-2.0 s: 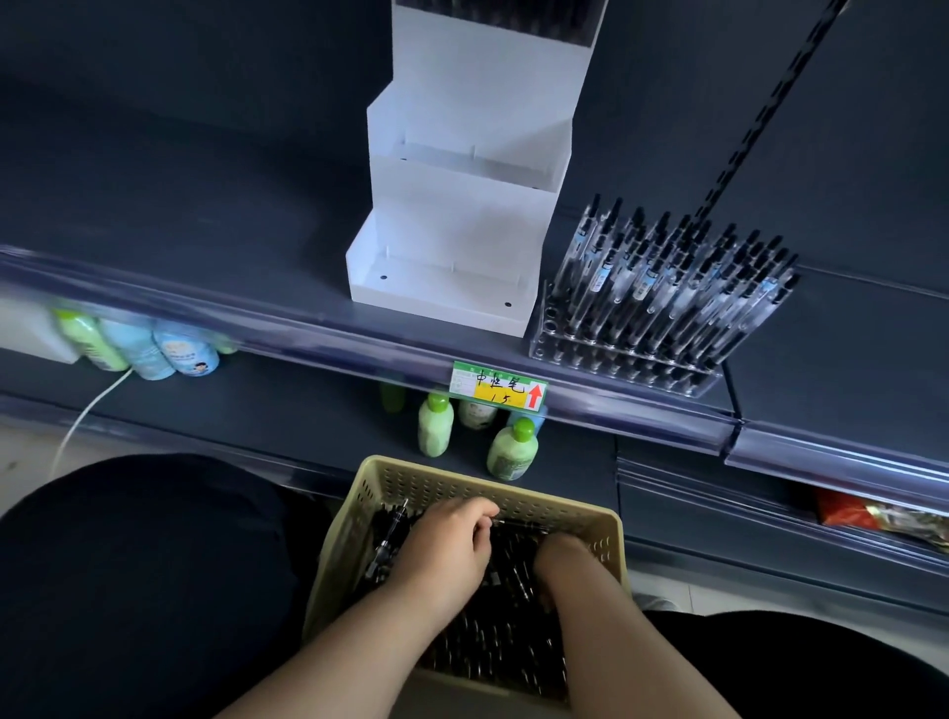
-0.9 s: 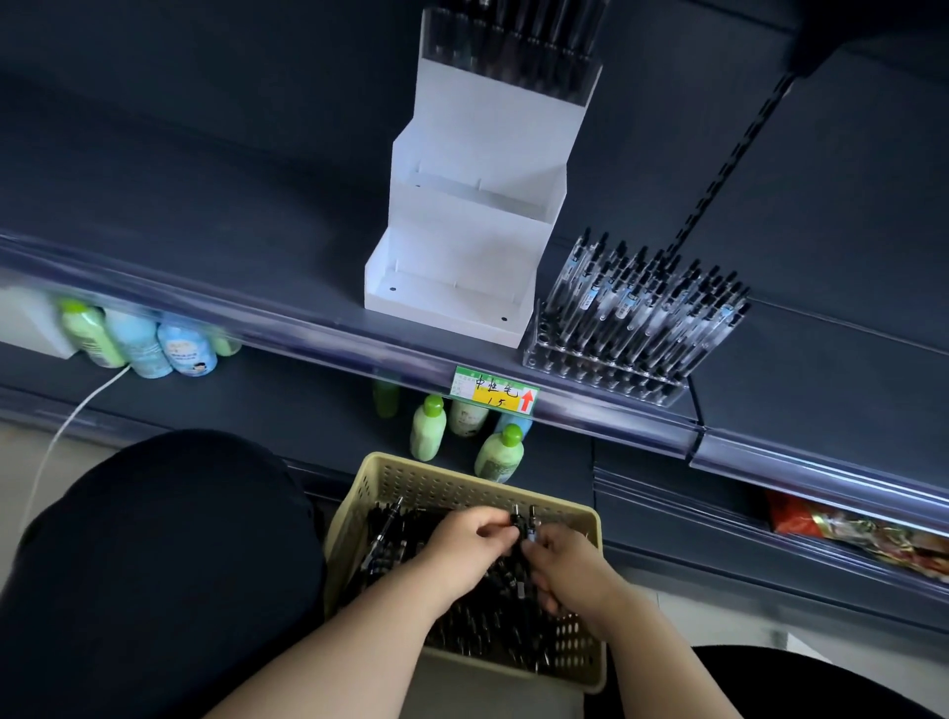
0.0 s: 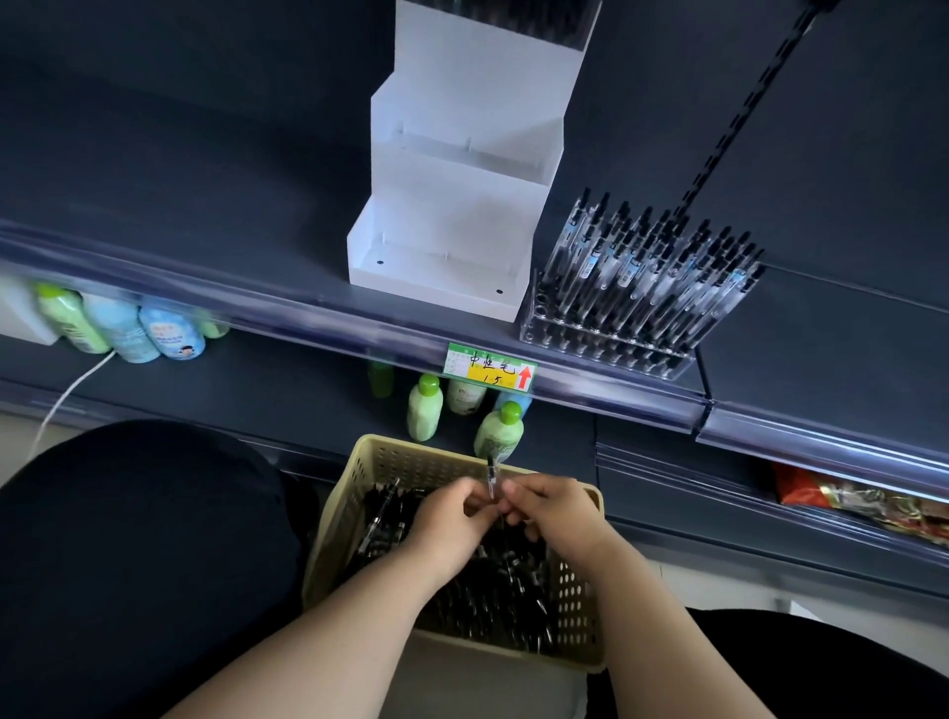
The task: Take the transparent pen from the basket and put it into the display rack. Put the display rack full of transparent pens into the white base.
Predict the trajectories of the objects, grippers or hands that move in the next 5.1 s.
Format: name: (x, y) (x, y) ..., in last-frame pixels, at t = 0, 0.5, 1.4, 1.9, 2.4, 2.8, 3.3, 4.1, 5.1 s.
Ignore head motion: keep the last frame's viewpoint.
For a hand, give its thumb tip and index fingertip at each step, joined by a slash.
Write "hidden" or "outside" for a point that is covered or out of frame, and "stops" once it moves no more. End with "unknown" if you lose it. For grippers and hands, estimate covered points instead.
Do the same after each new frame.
transparent pen: (492, 486) (473, 483) (475, 462) (524, 366) (523, 206) (512, 194) (540, 214) (557, 273) (552, 273)
transparent pen: hidden hidden (559, 488) (590, 365) (601, 202) (567, 245) (564, 255) (571, 229) (571, 229)
left hand: (499, 505)/(494, 502) (476, 494)/(474, 491) (484, 469)/(478, 453) (534, 355)/(528, 343) (534, 193)/(534, 174) (520, 177)/(519, 164) (549, 203)/(546, 183) (558, 287)/(550, 272) (555, 320)/(513, 329)
right hand: (503, 485)/(491, 495) (546, 508)/(521, 511) (546, 491)/(546, 487) (631, 341)/(627, 333) (620, 157)/(628, 132) (569, 209)/(573, 192) (575, 206)/(577, 196) (665, 182)/(660, 173) (651, 358)/(690, 360)

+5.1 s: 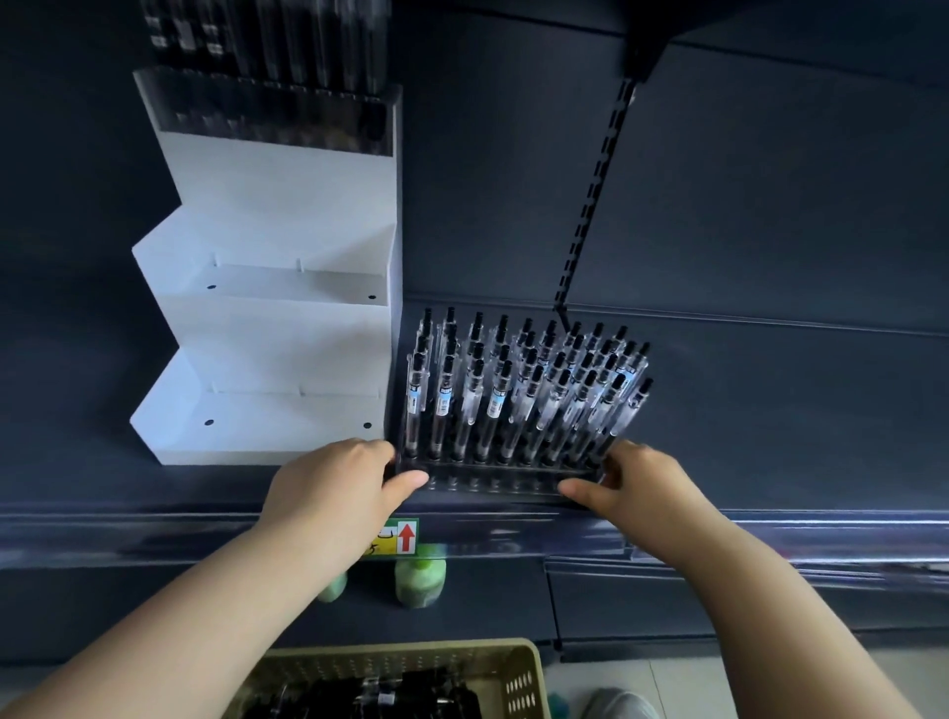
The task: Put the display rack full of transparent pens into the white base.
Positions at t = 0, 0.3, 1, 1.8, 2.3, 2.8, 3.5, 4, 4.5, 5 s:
transparent pen: (414, 403) (414, 403) (412, 374) (168, 182) (125, 156) (136, 171) (156, 197) (149, 202) (153, 189) (135, 181)
transparent pen: (420, 348) (420, 348) (412, 314) hidden hidden hidden hidden hidden hidden hidden
clear rack full of transparent pens: (513, 422) (513, 419) (536, 384) (347, 231) (279, 191) (282, 207) (289, 219) stops
left hand: (428, 458)/(375, 484) (436, 458)/(380, 482) (446, 433)/(386, 468) (210, 265)/(137, 313) (159, 228)/(111, 268) (167, 235)/(153, 260) (185, 268)/(157, 210) (183, 257)/(171, 232) (182, 265)/(165, 217) (182, 270)/(161, 214)
right hand: (554, 476)/(599, 467) (550, 476)/(594, 472) (586, 448)/(649, 443) (402, 311)/(470, 309) (332, 255)/(376, 255) (325, 254)/(367, 260) (332, 288)/(369, 254) (340, 282)/(352, 255) (344, 246)/(387, 203) (402, 166)/(370, 153)

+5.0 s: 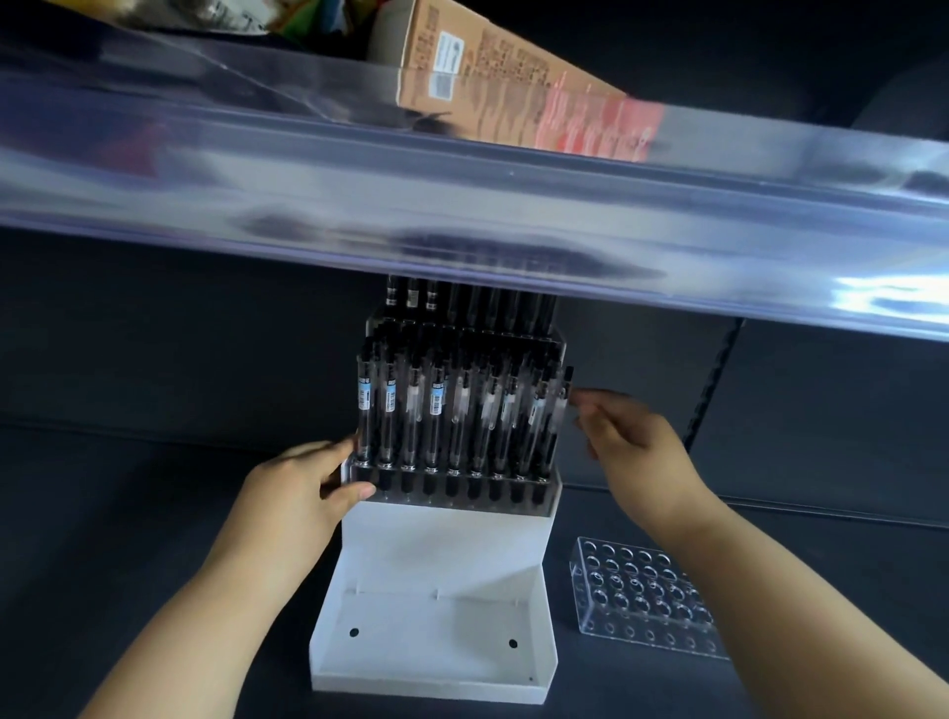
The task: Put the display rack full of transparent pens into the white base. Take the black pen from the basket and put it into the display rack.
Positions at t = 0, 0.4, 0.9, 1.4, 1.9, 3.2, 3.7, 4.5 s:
clear perforated pen rack: (649, 597) (649, 597) (649, 597) (649, 597) (649, 597) (670, 613) (682, 709) (696, 711)
left hand: (366, 478)/(353, 425) (365, 473)/(347, 423) (357, 469)/(337, 425) (364, 469)/(347, 422) (408, 485)/(384, 426) (631, 639)/(643, 571) outside/(642, 706) outside
right hand: (581, 401)/(563, 395) (578, 412)/(557, 396) (568, 341)/(536, 331) (579, 352)/(542, 350) (593, 401)/(571, 361) (714, 652)/(695, 594) outside/(714, 706) outside

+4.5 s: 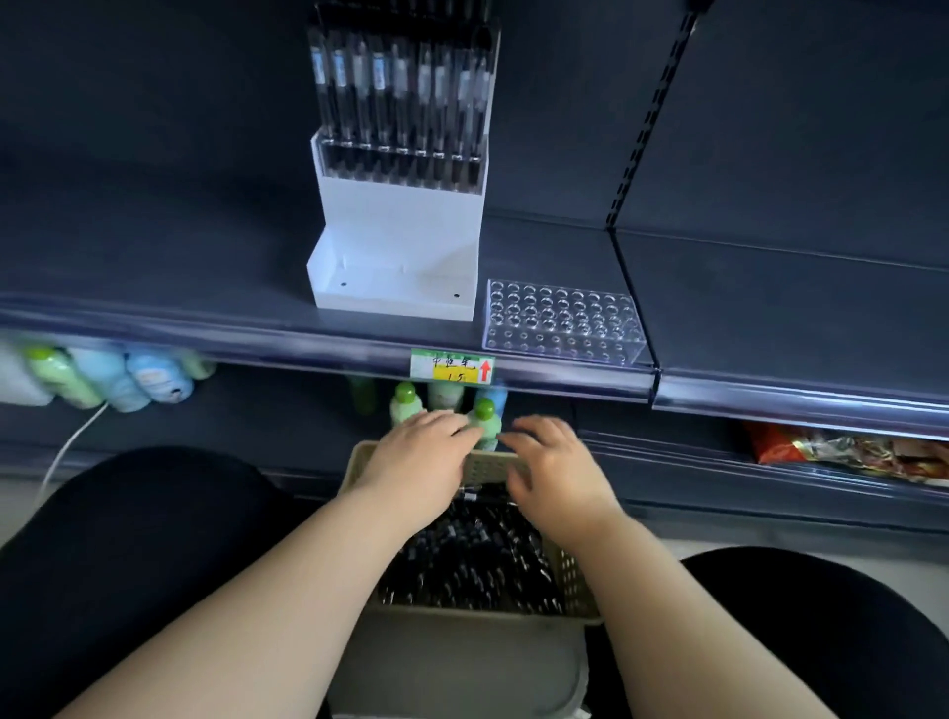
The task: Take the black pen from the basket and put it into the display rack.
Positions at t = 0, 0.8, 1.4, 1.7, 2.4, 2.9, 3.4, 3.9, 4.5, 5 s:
black pen: hidden hidden (503, 572) (483, 500) (667, 236) (667, 237) (645, 270) (643, 262) stops
black pen: hidden hidden (425, 547) (434, 491) (553, 277) (570, 234) (600, 241) (653, 246) (644, 278) (650, 272)
left hand: (462, 448)/(486, 413) (424, 537)/(405, 524) (431, 527)/(412, 550) (436, 509)/(435, 514) (561, 294)/(558, 282) (577, 252)/(577, 242) (605, 266)/(609, 247) (649, 265)/(662, 250) (630, 292)/(623, 284) (496, 405)/(496, 383)
right hand: (509, 463)/(499, 432) (479, 544)/(500, 550) (480, 548)/(486, 563) (479, 519)/(478, 521) (656, 234)/(666, 235) (657, 242)/(665, 235) (637, 276)/(645, 270) (663, 272)/(649, 250) (670, 290)/(655, 283) (561, 399)/(552, 384)

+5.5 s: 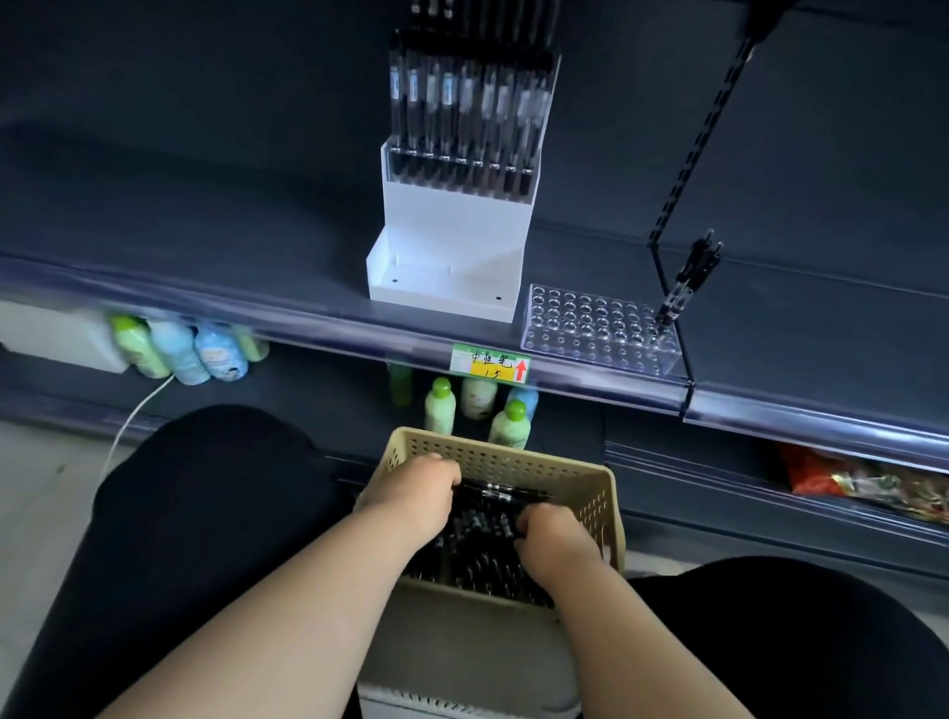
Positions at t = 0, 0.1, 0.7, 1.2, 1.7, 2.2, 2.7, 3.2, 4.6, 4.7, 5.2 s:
black pen: hidden hidden hidden (506, 528) (527, 419) (767, 251) (710, 274) (693, 292) (703, 307) stops
black pen: hidden hidden hidden (475, 523) (498, 422) (583, 306) (643, 246) (682, 240) (698, 297) stops
left hand: (440, 482)/(458, 477) (443, 496)/(458, 492) (492, 513)/(467, 527) (490, 517)/(478, 541) (512, 454)/(508, 440) (590, 343)/(593, 323) (649, 280)/(649, 259) (680, 276)/(687, 244) (679, 337)/(675, 320) (675, 332)/(669, 315) (538, 398)/(550, 374)
right hand: (527, 539)/(521, 530) (530, 541)/(527, 536) (503, 548)/(518, 550) (510, 543)/(523, 558) (527, 469)/(532, 454) (726, 274)/(734, 279) (685, 299)/(697, 299) (675, 317)/(685, 318) (696, 336)/(690, 326) (694, 338)/(692, 329) (650, 395)/(655, 407)

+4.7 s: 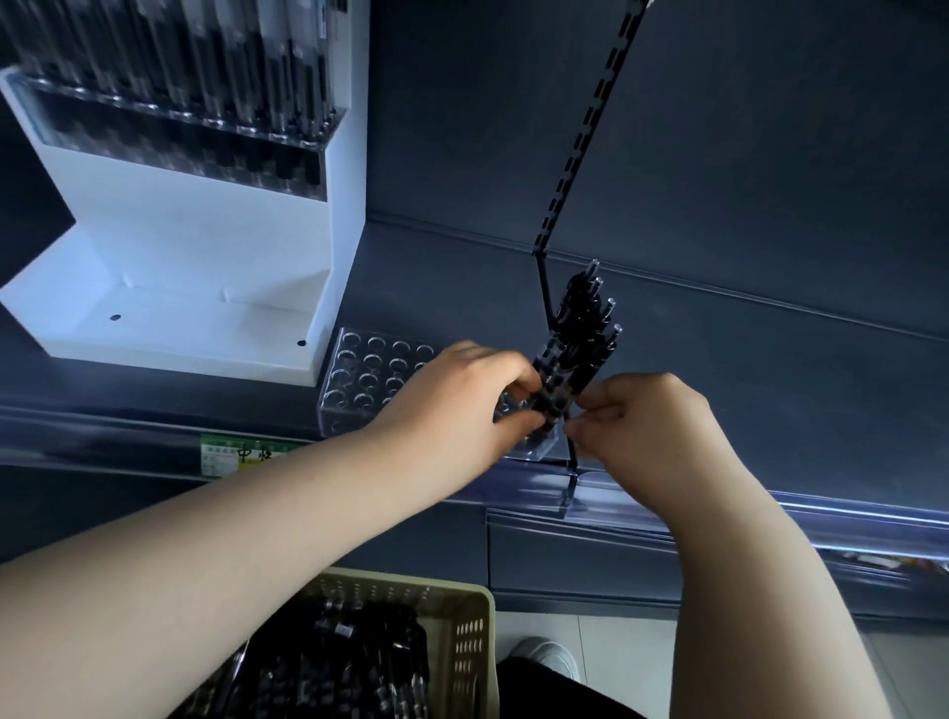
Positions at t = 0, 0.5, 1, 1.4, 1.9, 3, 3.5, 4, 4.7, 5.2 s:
black pen: hidden hidden hidden hidden hidden (395, 542) (557, 216) (541, 284) (520, 318) (544, 322)
black pen: hidden hidden hidden hidden hidden (215, 542) (358, 213) (357, 243) (378, 272) (539, 282)
left hand: (545, 410)/(538, 381) (322, 541)/(343, 498) (197, 711)/(228, 656) (242, 700)/(245, 698) (285, 661)/(260, 684) (234, 565)/(212, 553) (378, 257)/(367, 227) (377, 273)/(376, 255) (391, 306)/(390, 285) (535, 319)/(544, 289)
right hand: (574, 413)/(572, 396) (510, 508)/(520, 518) outside (300, 717)/(319, 712) (283, 680)/(311, 693) (369, 545)/(382, 507) (590, 177)/(645, 139) (579, 225)/(570, 219) (538, 266)/(545, 243) (573, 253)/(579, 218)

